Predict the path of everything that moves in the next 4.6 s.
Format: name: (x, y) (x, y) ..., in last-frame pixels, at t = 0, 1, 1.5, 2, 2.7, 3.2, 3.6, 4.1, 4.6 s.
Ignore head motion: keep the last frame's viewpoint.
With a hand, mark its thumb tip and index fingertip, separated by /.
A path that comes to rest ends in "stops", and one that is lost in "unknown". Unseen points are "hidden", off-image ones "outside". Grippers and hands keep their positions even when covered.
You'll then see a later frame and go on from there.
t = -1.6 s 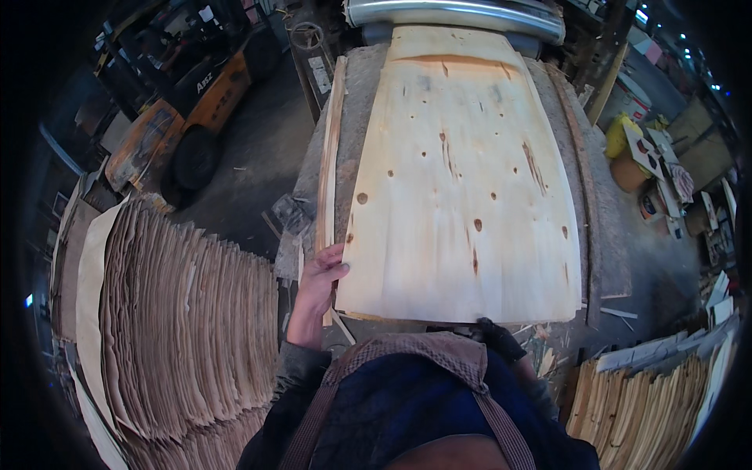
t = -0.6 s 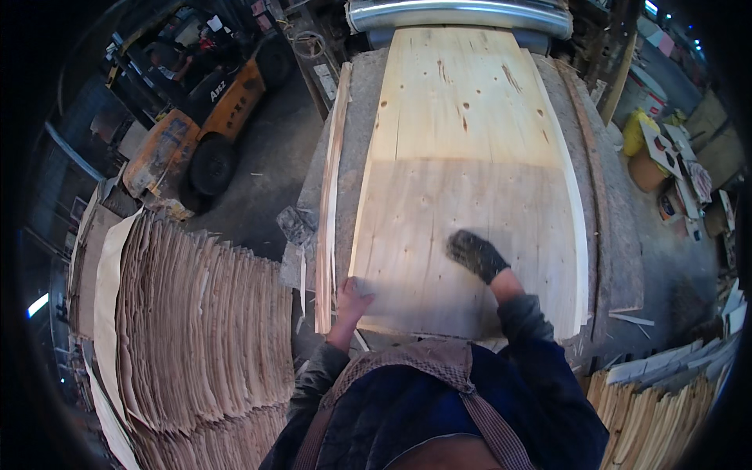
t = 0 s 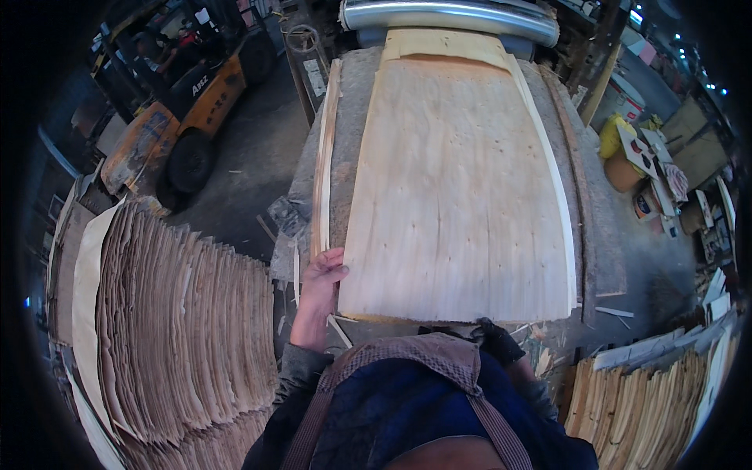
tan veneer sheet: (452, 179) (456, 88) (456, 88) hidden hidden hidden hidden hidden hidden
cream veneer sheet with small knots: hidden (472, 215) (460, 180) (474, 141) (454, 27) (454, 27) (454, 27) hidden hidden
cream veneer sheet with small knots: hidden hidden hidden (442, 302) (464, 217) (459, 177) (465, 149) (461, 105) (454, 62)
whitish veneer sheet with small knots: hidden hidden hidden hidden hidden hidden (442, 307) (462, 257) (466, 194)
left hand: (345, 272)/(342, 250) (367, 291)/(342, 271) (343, 264)/(343, 248) (345, 262)/(336, 245) (363, 285)/(349, 272) (347, 256)/(348, 246) (344, 250)/(340, 235) (377, 291)/(352, 268) (355, 273)/(348, 259)
right hand: (482, 323)/(475, 325) (462, 219)/(450, 214) (470, 320)/(459, 319) (482, 274)/(477, 277) (457, 248)/(444, 241) (480, 318)/(470, 315) (494, 290)/(486, 292) (475, 202)/(472, 204) (458, 276)/(442, 275)

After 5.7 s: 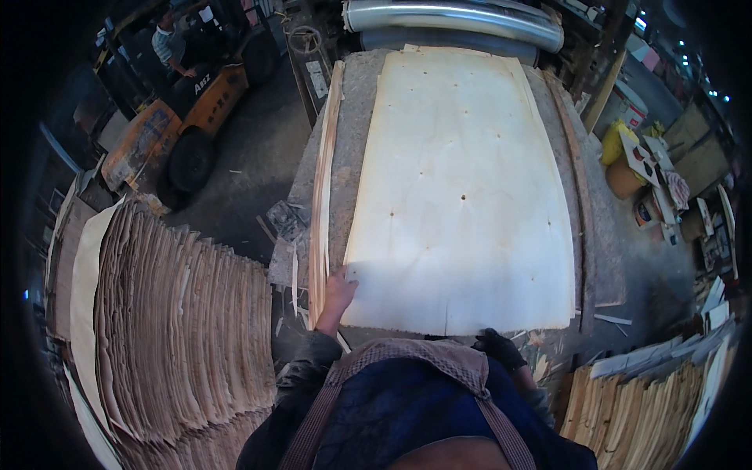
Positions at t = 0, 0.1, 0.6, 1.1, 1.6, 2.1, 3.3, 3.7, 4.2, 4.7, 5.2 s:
whitish veneer sheet with small knots: (456, 188) (455, 187) (458, 178) (459, 162) (467, 137) (467, 124) (451, 44) hidden hidden hidden hidden
cream veneer sheet with yellowish patches: hidden hidden hidden hidden (451, 290) (455, 277) (456, 177) (469, 151) (465, 104) (462, 64) (462, 64)
white veneer sheet with many brown knots: hidden hidden hidden hidden hidden hidden hidden (512, 294) (458, 244) (466, 189) (469, 161)
left hand: (355, 282)/(350, 266) (356, 278)/(351, 265) (360, 261)/(356, 250) (352, 259)/(350, 248) (354, 263)/(345, 249) (355, 267)/(337, 248) (346, 245)/(346, 221) (349, 260)/(342, 242) (364, 282)/(344, 261) (350, 245)/(350, 234) (351, 263)/(352, 253)
right hand: (487, 333)/(476, 334) (493, 329)/(482, 331) (493, 333)/(490, 329) (493, 298)/(477, 300) (490, 252)/(477, 262) (487, 229)/(478, 242) (471, 313)/(461, 314) (482, 275)/(475, 276) (470, 215)/(459, 209) (460, 294)/(448, 299) (491, 284)/(482, 286)

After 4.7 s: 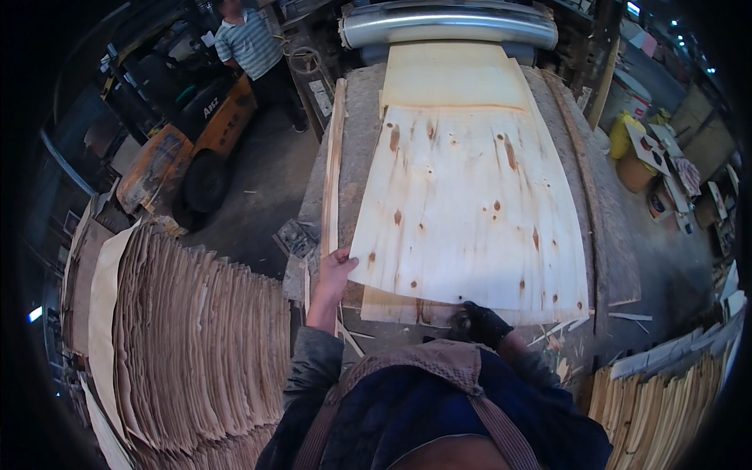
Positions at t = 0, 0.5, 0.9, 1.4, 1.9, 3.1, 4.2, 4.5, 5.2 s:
white veneer sheet with many brown knots: (464, 200) (465, 171) (471, 131) (462, 88) (462, 88) hidden hidden hidden hidden
pale veneer sheet with one large brown knot: hidden (455, 310) (475, 275) (472, 219) (469, 187) (462, 88) hidden hidden hidden
tan veneer sheet with wavy grain: hidden hidden hidden hidden (397, 313) (472, 221) (470, 182) (470, 190) (477, 196)
left hand: (357, 260)/(357, 250) (360, 277)/(360, 268) (385, 306)/(370, 288) (370, 285)/(370, 271) (365, 264)/(369, 248) (376, 292)/(368, 276) (368, 287)/(371, 277) (372, 297)/(375, 286) (375, 280)/(381, 273)
right hand: (468, 303)/(457, 308) (499, 292)/(490, 294) (497, 224)/(495, 226) (469, 299)/(457, 299) (501, 315)/(488, 317) (475, 293)/(463, 293) (494, 319)/(489, 318) (494, 340)/(487, 340) (560, 327)/(566, 318)

